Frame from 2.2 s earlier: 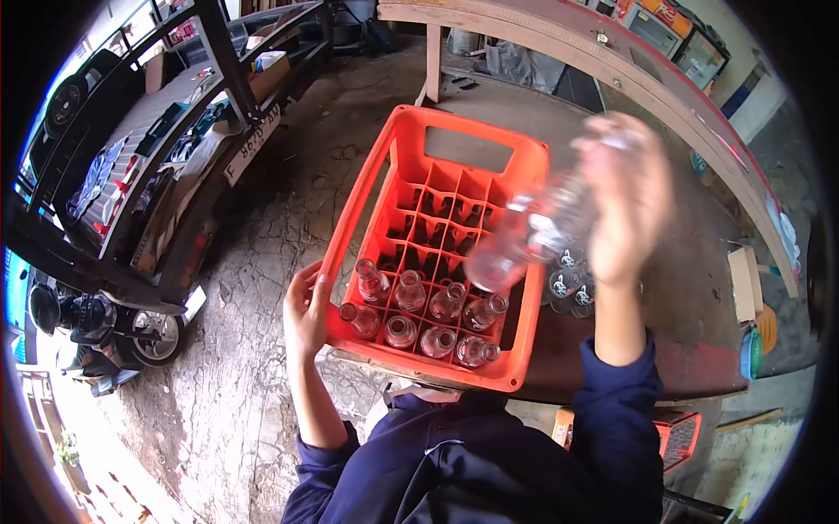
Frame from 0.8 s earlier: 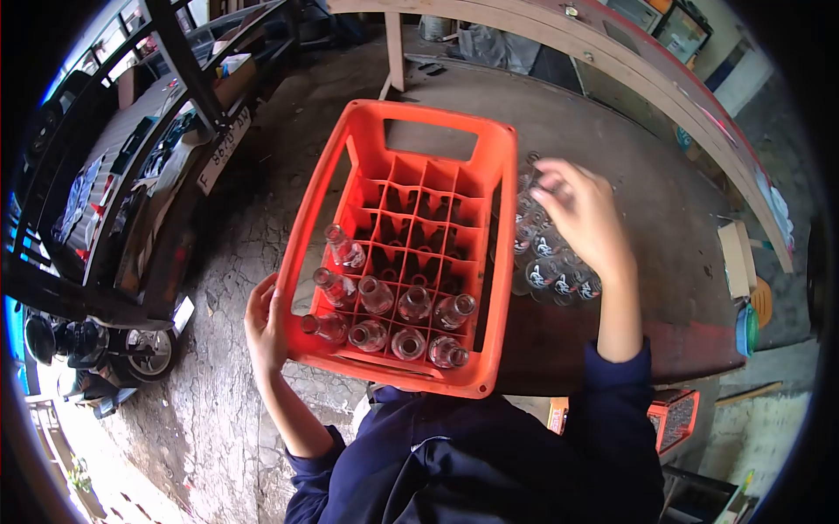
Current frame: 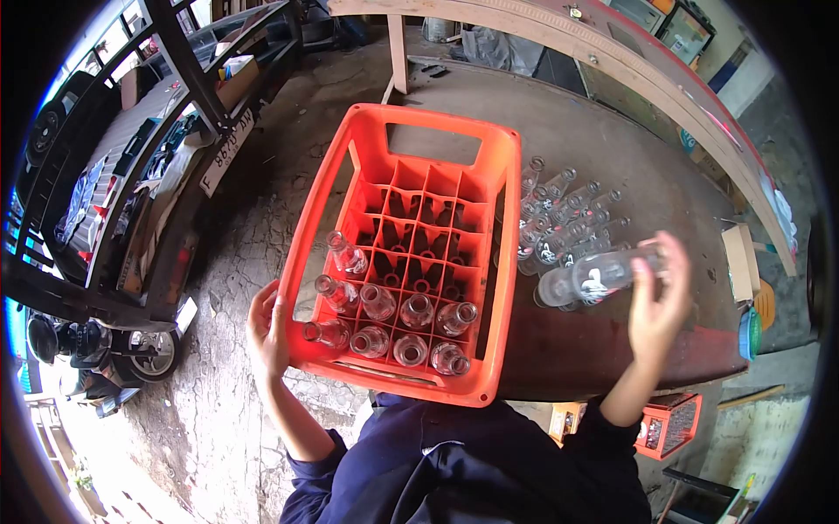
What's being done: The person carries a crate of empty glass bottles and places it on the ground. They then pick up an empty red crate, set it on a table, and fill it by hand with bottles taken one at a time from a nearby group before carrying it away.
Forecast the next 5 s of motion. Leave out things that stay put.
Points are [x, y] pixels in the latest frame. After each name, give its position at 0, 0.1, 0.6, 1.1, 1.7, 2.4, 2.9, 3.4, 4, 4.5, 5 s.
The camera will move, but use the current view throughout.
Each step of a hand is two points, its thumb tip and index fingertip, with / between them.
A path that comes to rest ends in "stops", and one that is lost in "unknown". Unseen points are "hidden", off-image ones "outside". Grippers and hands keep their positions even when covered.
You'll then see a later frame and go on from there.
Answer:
clear glass bottle: [598, 278] [618, 257] [391, 247] [386, 261] stops
clear glass bottle: hidden hidden hidden hidden hidden [598, 293] [456, 244] [427, 265] stops
clear glass bottle: hidden hidden hidden hidden hidden hidden [585, 295] [585, 295] [591, 296] [593, 296] [616, 278]
right hand: [642, 258]/[663, 233] [690, 249]/[716, 219] [390, 234]/[389, 202] [379, 260]/[373, 238] [611, 249]/[627, 238] [648, 273]/[666, 254] [469, 221]/[483, 185] [423, 264]/[425, 239] [601, 252]/[618, 246] [613, 284]/[623, 279] [734, 299]/[726, 256]

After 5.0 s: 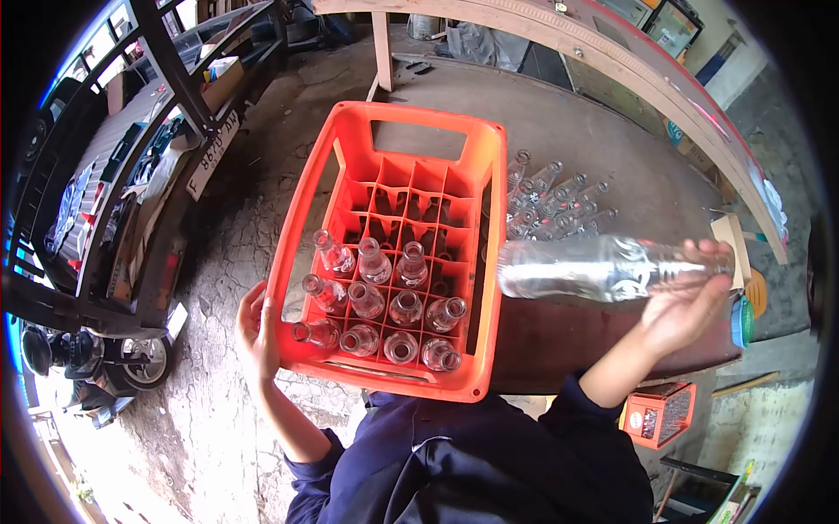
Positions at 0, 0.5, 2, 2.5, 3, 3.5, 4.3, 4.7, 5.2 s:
clear glass bottle: [606, 269] [456, 252] [450, 275] stops
clear glass bottle: hidden hidden [527, 243] [546, 169] [329, 201] [342, 216] stops
clear glass bottle: hidden hidden hidden hidden hidden hidden [544, 234] [548, 241] [434, 152]
right hand: [726, 285]/[716, 243] [462, 232]/[478, 203] [528, 230]/[546, 221] [619, 108]/[633, 97] [320, 185]/[326, 161] [333, 214]/[336, 198] [551, 223]/[564, 205] [563, 229]/[573, 215] [469, 102]/[483, 59]

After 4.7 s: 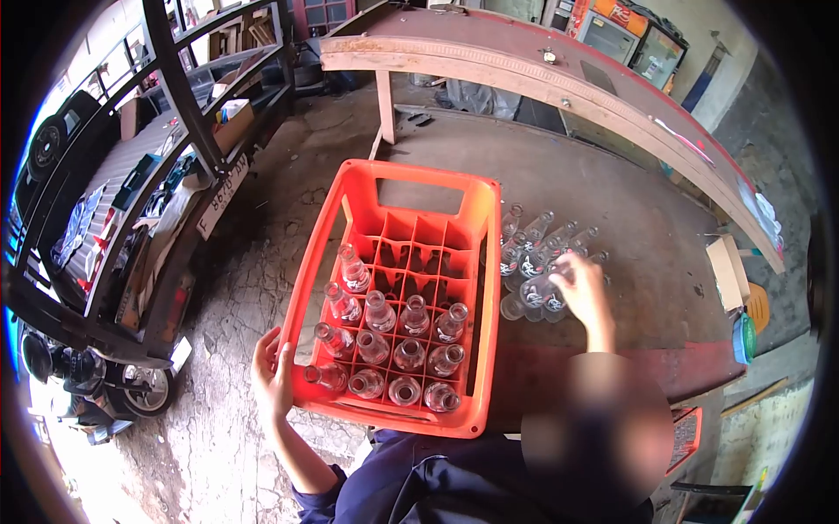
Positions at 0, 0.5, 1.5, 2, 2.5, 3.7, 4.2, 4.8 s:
clear glass bottle: [540, 288] [434, 219] [386, 277] stops
clear glass bottle: hidden hidden hidden [562, 294] [563, 294] [425, 260] [419, 282] [419, 280]
right hand: [553, 277]/[562, 263] [461, 179]/[472, 139] [380, 271]/[375, 248] [593, 282]/[609, 274] [575, 291]/[593, 277] [418, 237]/[428, 213] [419, 280]/[421, 261] [594, 283]/[612, 273]

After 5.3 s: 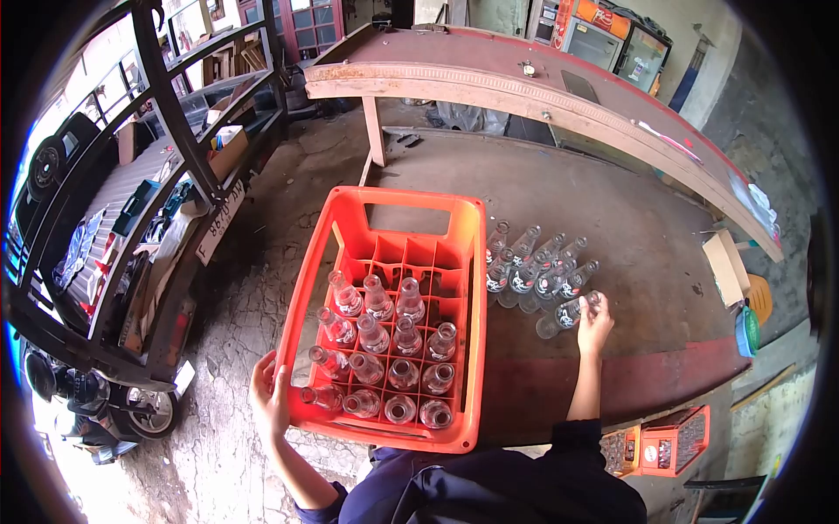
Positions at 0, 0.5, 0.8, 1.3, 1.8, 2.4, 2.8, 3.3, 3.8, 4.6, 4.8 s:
clear glass bottle: [566, 316] [547, 245] [447, 273] [442, 299] stops
clear glass bottle: hidden hidden hidden [570, 281] [570, 281] [575, 281] [592, 289] [481, 215] [440, 257] [447, 273] [447, 273]
right hand: [583, 298]/[593, 293] [637, 223]/[641, 199] [456, 245]/[466, 221] [440, 291]/[447, 272] [501, 260]/[510, 249] [578, 266]/[593, 258] [610, 265]/[619, 264] [530, 172]/[530, 153] [432, 248]/[443, 231] [566, 266]/[583, 252] [556, 265]/[567, 259]

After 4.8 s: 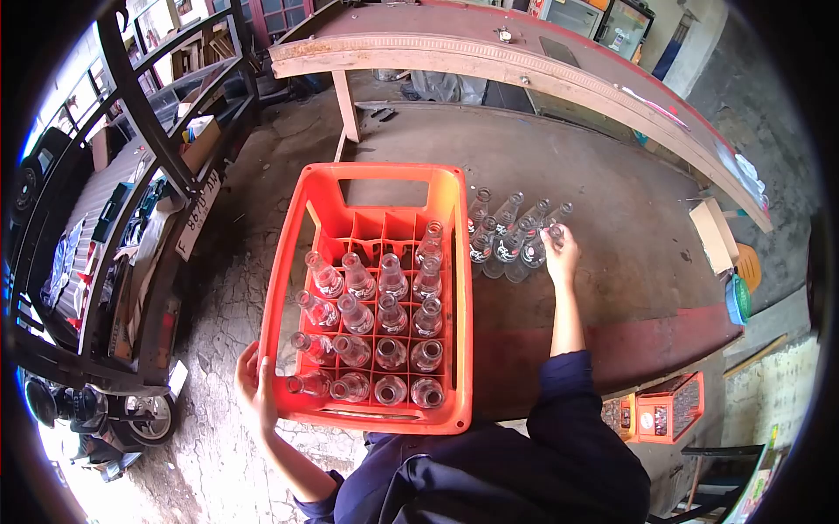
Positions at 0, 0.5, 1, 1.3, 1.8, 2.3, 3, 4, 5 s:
clear glass bottle: [534, 252] [554, 262] [379, 213] [388, 229] [393, 246] stops
clear glass bottle: [510, 245] hidden hidden hidden hidden [509, 246] [374, 177] [363, 244] [360, 245]
right hand: [542, 232]/[553, 226] [639, 185]/[625, 167] [367, 181]/[381, 164] [376, 214]/[382, 196] [472, 204]/[484, 184] [515, 230]/[529, 222] [383, 134]/[398, 102] [357, 231]/[357, 212] [572, 146]/[567, 148]

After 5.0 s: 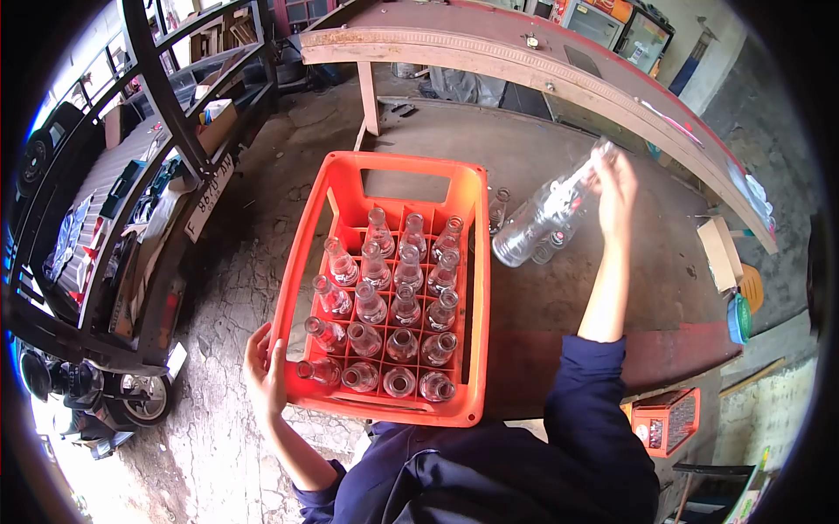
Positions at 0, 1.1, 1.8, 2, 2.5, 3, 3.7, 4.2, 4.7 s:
clear glass bottle: [548, 210] [348, 216] [346, 230] stops
clear glass bottle: hidden hidden [496, 213] [498, 212] [530, 164] [376, 141] [345, 192] [354, 200] [354, 200]
right hand: [597, 153]/[591, 154] [339, 202]/[345, 188] [507, 191]/[511, 170] [499, 208]/[506, 189] [543, 123]/[564, 119] [394, 90]/[410, 86] [345, 172]/[353, 159] [451, 133]/[449, 125] [527, 205]/[530, 192]

